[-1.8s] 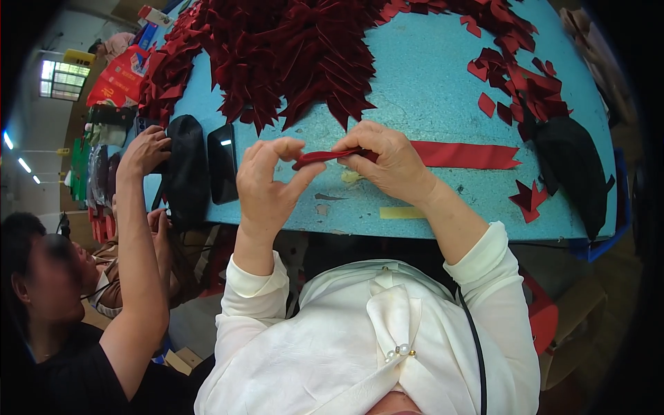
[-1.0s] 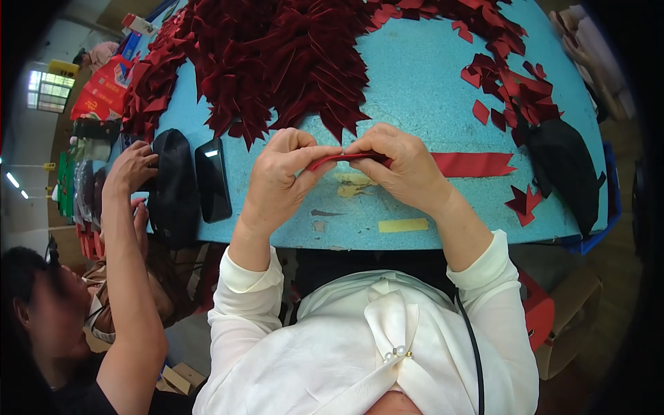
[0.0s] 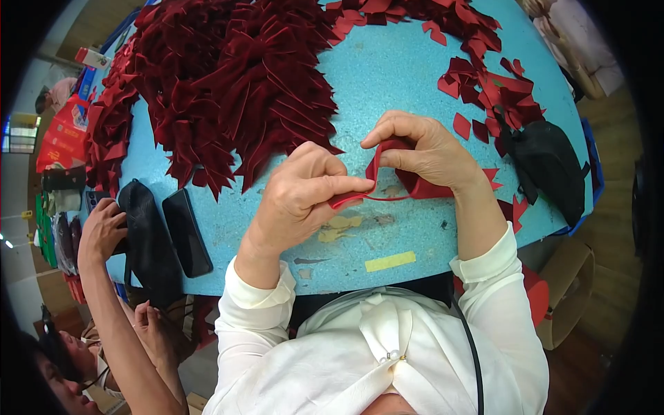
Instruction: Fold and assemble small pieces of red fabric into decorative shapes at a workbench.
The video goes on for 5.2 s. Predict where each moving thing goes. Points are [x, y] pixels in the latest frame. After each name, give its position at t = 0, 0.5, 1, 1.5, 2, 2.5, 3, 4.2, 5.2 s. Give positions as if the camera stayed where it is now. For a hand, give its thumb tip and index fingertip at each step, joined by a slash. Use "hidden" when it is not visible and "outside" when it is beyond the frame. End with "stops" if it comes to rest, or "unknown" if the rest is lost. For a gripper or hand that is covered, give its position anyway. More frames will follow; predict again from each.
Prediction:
red velvet ribbon strip: [407, 181] [398, 150] [384, 160] [382, 187] [380, 184] [388, 193] [388, 200] [379, 206] [375, 191]
left hand: [357, 206]/[368, 181] [354, 196]/[345, 179] [360, 198]/[353, 182] [359, 191]/[353, 175] [359, 187]/[353, 174] [355, 191]/[351, 180] [351, 194]/[355, 183] [356, 200]/[349, 191] [347, 185]/[345, 169]
right hand: [380, 162]/[368, 146] [377, 168]/[380, 157] [367, 168]/[368, 157] [374, 167]/[359, 161] [373, 158]/[366, 161] [367, 171]/[363, 169] [371, 189]/[364, 179] [374, 187]/[373, 182] [370, 178]/[369, 166]

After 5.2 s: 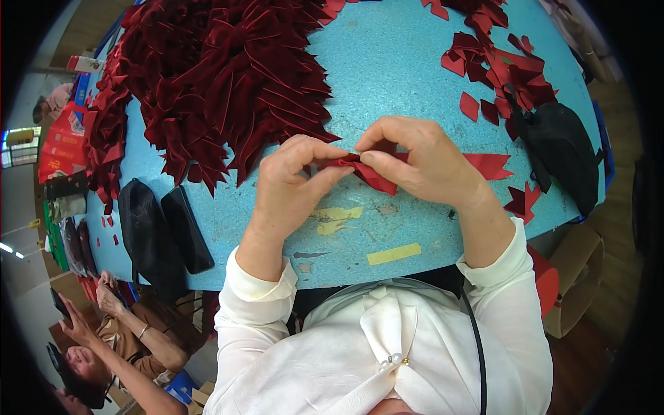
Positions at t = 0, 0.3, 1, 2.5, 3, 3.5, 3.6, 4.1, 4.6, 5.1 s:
red velvet ribbon strip: [376, 178] [375, 161] [371, 145] [362, 161] [365, 165] [368, 179] [368, 181] [370, 185] stops
left hand: [345, 172]/[342, 155] [336, 160]/[330, 143] [344, 166]/[339, 157] [345, 167]/[337, 157] [345, 180]/[337, 165] [347, 182]/[332, 174] [350, 182]/[334, 175] [350, 188]/[338, 179] [350, 193]/[340, 181] [350, 171]/[341, 150]
right hand: [369, 164]/[367, 152] [365, 177]/[369, 150] [395, 133]/[393, 128] [376, 154]/[375, 151] [385, 156]/[382, 156] [364, 163]/[354, 156] [363, 162]/[353, 157] [362, 169]/[352, 159] [361, 159]/[356, 164] [358, 161]/[357, 157]

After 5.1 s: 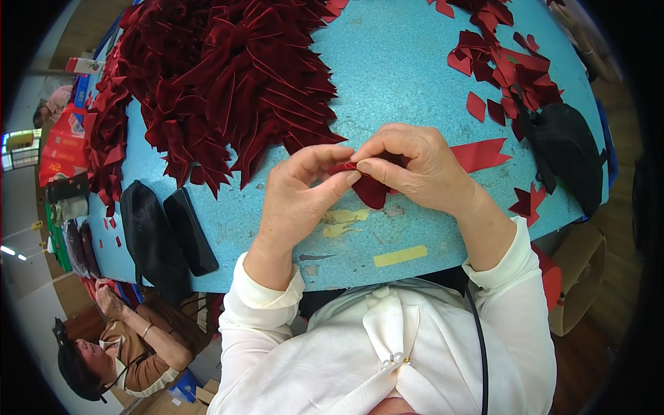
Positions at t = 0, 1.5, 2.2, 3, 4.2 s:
red velvet ribbon strip: [371, 188] [355, 166] [364, 136] [358, 153] [354, 162]
left hand: [355, 172]/[346, 151] [324, 163]/[328, 154] [303, 159]/[304, 147] [321, 157]/[325, 149] [341, 168]/[331, 156]
right hand: [364, 163]/[362, 158] [384, 173]/[386, 153] [408, 124]/[402, 117] [374, 155]/[363, 133] [375, 148]/[365, 141]

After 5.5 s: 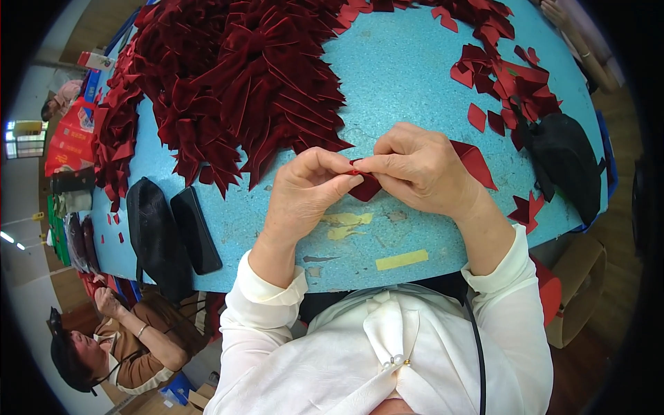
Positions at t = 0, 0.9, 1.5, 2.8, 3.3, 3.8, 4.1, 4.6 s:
red velvet ribbon strip: [365, 185] [361, 190] [368, 189] [369, 157] [365, 155] [360, 160] [358, 168] [362, 180]
left hand: [357, 179]/[349, 169] [352, 178]/[342, 168] [352, 183]/[349, 175] [343, 166]/[340, 156] [341, 164]/[340, 155] [341, 164]/[338, 158] [340, 165]/[339, 162] [336, 165]/[338, 162]
right hand: [377, 170]/[362, 164] [374, 174]/[361, 169] [375, 176]/[367, 165] [387, 148]/[371, 136] [379, 164]/[373, 144] [380, 167]/[368, 146] [378, 167]/[373, 163] [372, 167]/[378, 176]

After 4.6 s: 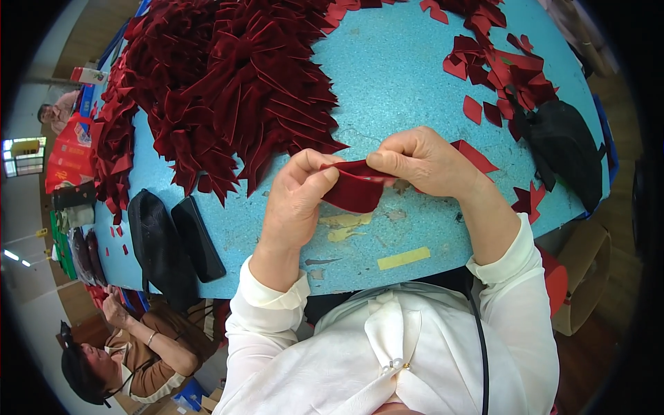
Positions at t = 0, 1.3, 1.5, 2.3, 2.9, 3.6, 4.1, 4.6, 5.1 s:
red velvet ribbon strip: [359, 182] [360, 169] [359, 169] [360, 158] [350, 148] [411, 177] [423, 233] [420, 250] [422, 278]
left hand: [332, 168]/[335, 165] [346, 166]/[346, 156] [345, 166]/[347, 161] [340, 166]/[343, 170] [306, 162]/[302, 162] [339, 206]/[333, 209] [356, 253]/[352, 257] [364, 276]/[359, 280] [373, 289]/[371, 290]
right hand: [369, 168]/[375, 176] [376, 152]/[370, 142] [376, 155]/[368, 144] [389, 146]/[377, 135] [403, 142]/[391, 137] [524, 164]/[515, 140] [413, 256]/[400, 247] [405, 267]/[385, 240] [408, 294]/[408, 273]

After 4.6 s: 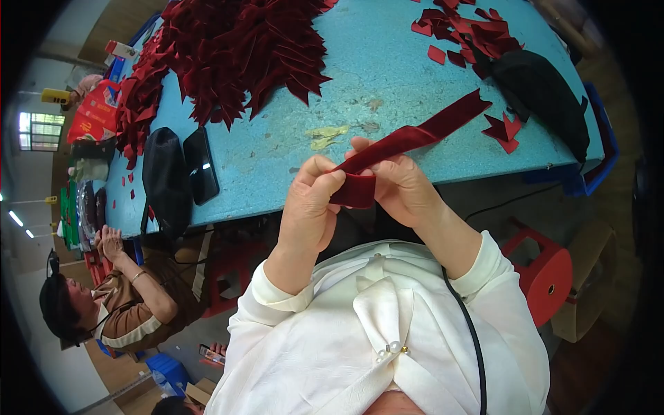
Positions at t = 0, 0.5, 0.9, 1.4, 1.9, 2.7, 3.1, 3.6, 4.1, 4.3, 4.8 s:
red velvet ribbon strip: [389, 146] [391, 164] [386, 166] [388, 172] [389, 163] [388, 159] [395, 162] [398, 164] stops
left hand: [338, 170]/[333, 172] [345, 180]/[343, 181] [344, 181]/[344, 183] [347, 181]/[347, 185] [347, 174]/[350, 173] [350, 176]/[353, 175] [354, 179]/[357, 180] [353, 180]/[356, 181] [347, 176]/[355, 185] [347, 179]/[354, 188] [353, 185]/[359, 189]
right hand: [376, 162]/[358, 142] [378, 181]/[375, 155] [378, 182]/[369, 144] [372, 188]/[375, 166] [375, 165]/[377, 149] [383, 163]/[374, 143] [374, 163]/[375, 147] [371, 162]/[374, 155] [372, 161]/[374, 160] [370, 168]/[374, 164] [371, 167]/[374, 161]

